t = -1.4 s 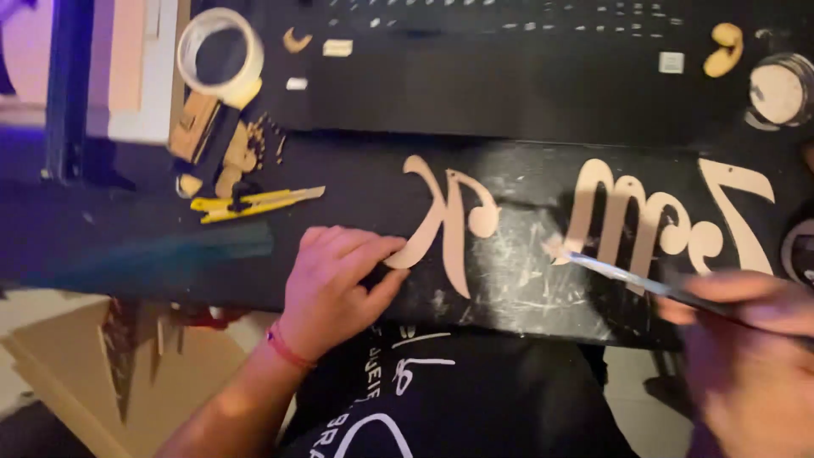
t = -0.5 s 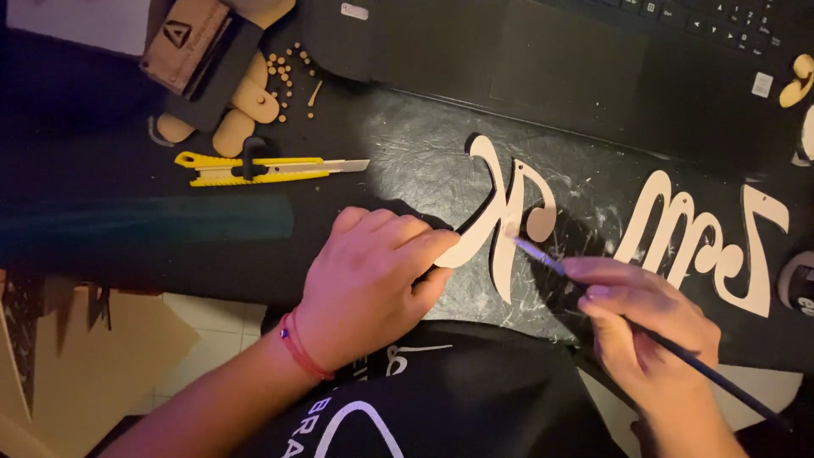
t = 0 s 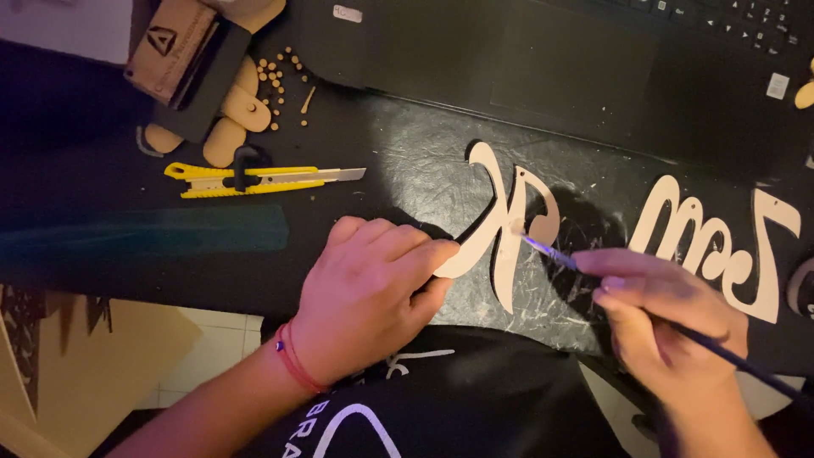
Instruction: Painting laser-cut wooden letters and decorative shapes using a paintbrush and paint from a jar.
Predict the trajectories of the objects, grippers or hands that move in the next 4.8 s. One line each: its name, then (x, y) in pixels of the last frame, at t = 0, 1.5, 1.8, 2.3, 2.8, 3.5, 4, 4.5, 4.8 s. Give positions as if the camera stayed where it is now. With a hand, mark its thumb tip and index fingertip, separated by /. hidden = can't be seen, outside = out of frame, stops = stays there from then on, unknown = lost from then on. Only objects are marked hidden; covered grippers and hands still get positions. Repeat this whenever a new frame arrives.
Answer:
black-handled paintbrush: (661, 321) (650, 360) (653, 336) (657, 329) (653, 365) (651, 363) (652, 379) (671, 344) (681, 279)
right hand: (604, 298)/(611, 301) (591, 341)/(596, 339) (608, 334)/(615, 321) (618, 328)/(627, 318) (616, 370)/(613, 360) (606, 358)/(601, 353) (604, 366)/(600, 366) (651, 348)/(663, 336) (654, 270)/(673, 268)

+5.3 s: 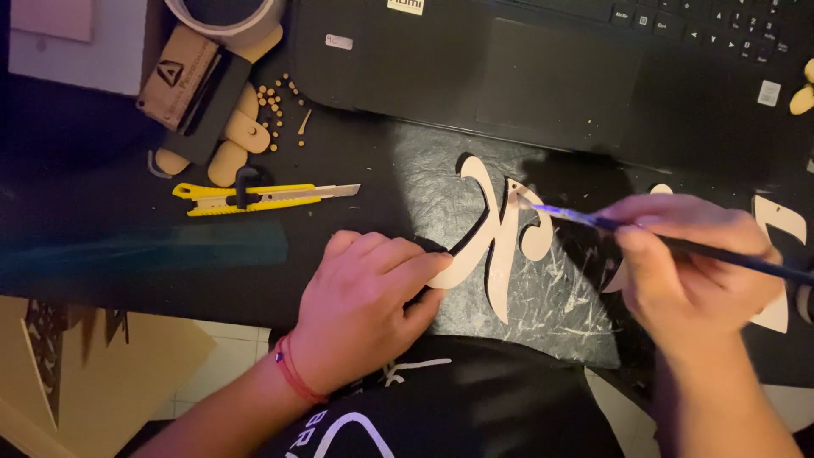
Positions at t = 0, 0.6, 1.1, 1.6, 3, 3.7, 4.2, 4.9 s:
black-handled paintbrush: (661, 240) (660, 227) (649, 338) (661, 316) (647, 339) (659, 288) (675, 292) (653, 341)
right hand: (621, 228)/(641, 229) (592, 207)/(620, 211) (574, 303)/(596, 296) (591, 291)/(613, 295) (594, 328)/(610, 317) (644, 286)/(664, 284) (661, 287)/(660, 287) (613, 310)/(612, 314)

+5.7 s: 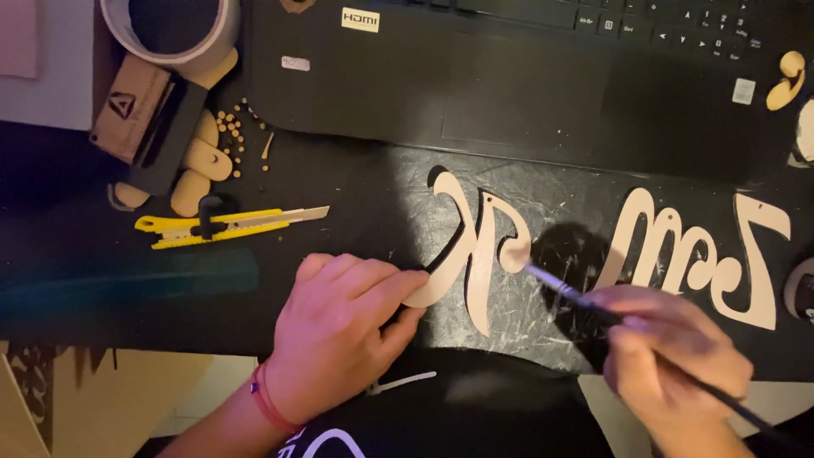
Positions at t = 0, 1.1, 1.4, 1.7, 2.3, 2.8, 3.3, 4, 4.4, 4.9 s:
black-handled paintbrush: (649, 347) (660, 340) (666, 323) (646, 322) (673, 274) (668, 280) (658, 259) (667, 272) (668, 235) (624, 223)
right hand: (611, 330)/(617, 327) (602, 319)/(617, 314) (626, 320)/(641, 311) (615, 317)/(622, 309) (629, 269)/(639, 275) (619, 282)/(628, 277) (609, 264)/(613, 270) (623, 281)/(630, 278) (629, 233)/(632, 239) (615, 231)/(626, 226)

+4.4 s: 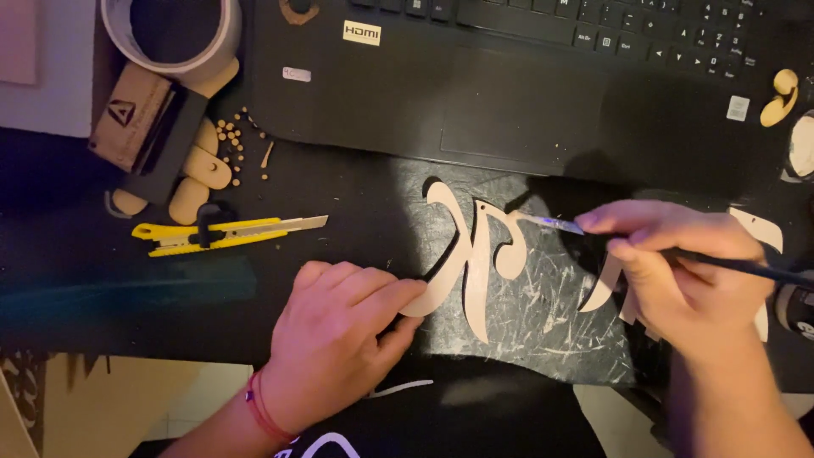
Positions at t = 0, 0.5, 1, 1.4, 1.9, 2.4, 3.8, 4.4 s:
black-handled paintbrush: (664, 249) (621, 236) (625, 247) (632, 290) (659, 287) (667, 292) (625, 211) (630, 273)
right hand: (626, 246)/(629, 252) (612, 244)/(623, 239) (604, 248)/(615, 246) (612, 304)/(617, 293) (636, 295)/(645, 287) (641, 299)/(639, 288) (592, 217)/(589, 213) (575, 283)/(582, 269)

